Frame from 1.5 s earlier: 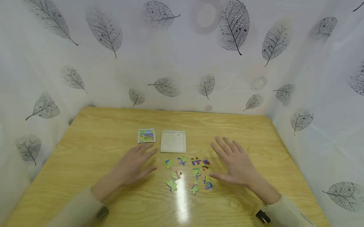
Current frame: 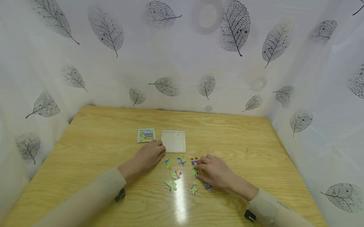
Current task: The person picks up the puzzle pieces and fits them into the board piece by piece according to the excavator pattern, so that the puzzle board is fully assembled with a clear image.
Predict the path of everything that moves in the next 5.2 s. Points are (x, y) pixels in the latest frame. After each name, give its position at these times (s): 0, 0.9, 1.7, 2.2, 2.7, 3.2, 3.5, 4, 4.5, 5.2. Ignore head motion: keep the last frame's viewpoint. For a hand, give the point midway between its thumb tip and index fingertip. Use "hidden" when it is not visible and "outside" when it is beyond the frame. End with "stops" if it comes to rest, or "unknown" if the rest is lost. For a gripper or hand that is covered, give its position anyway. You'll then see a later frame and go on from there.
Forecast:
green puzzle piece with black and yellow spot: (195, 173) (195, 173) (195, 172) (195, 170) (193, 170) (185, 147) (176, 140) (168, 135) stops
right hand: (196, 174) (196, 174) (196, 175) (195, 173) (196, 170) (187, 145) (176, 137) (167, 132) (165, 133) (166, 136)

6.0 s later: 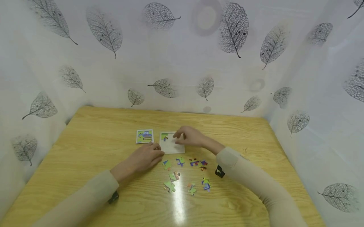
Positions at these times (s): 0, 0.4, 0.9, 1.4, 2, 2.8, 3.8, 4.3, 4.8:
green and blue puzzle piece: (206, 184) (206, 184) (206, 184) (206, 183) (208, 179) (202, 172) (178, 139) (172, 137) (171, 136)
right hand: (174, 141) (193, 153) (208, 176) (204, 186) (210, 180) (206, 173) (181, 138) (175, 135) (173, 133)

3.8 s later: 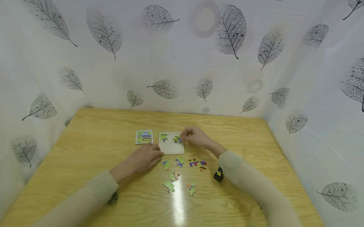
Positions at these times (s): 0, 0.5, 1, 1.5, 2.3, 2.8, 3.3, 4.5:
green and blue puzzle piece: (177, 139) (172, 137) stops
right hand: (180, 138) (174, 135) (172, 134) (172, 134) (171, 137) (172, 137) (178, 151) (181, 163)

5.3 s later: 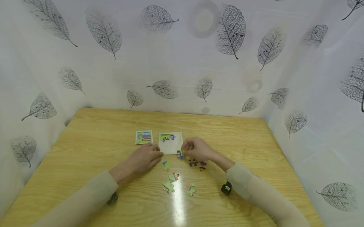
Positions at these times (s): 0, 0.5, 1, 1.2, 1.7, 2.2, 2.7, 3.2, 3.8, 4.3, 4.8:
green corner puzzle piece with blue edge: (181, 154) (180, 139) stops
right hand: (182, 153) (183, 138) (178, 136) (178, 135) (177, 136) (177, 137) (178, 141) (187, 160) (196, 187) (193, 190) (189, 194)

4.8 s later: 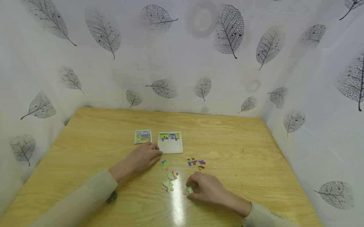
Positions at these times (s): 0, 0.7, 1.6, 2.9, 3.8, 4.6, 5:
green and orange puzzle piece: (189, 190) (191, 183) (189, 183) (175, 151) (165, 143) stops
right hand: (188, 193) (192, 186) (191, 184) (179, 151) (168, 143) (165, 140) (165, 140)

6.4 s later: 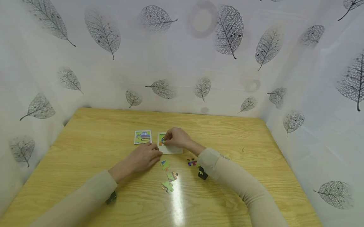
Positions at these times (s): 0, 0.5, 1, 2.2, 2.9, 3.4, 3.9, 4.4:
purple, red and green puzzle piece: (201, 165) (201, 165) (201, 165) (202, 164) (201, 164) (200, 166) (197, 160) (186, 148)
right hand: (164, 143) (164, 144) (169, 143) (201, 164) (202, 167) (203, 166) (199, 158) (188, 146)

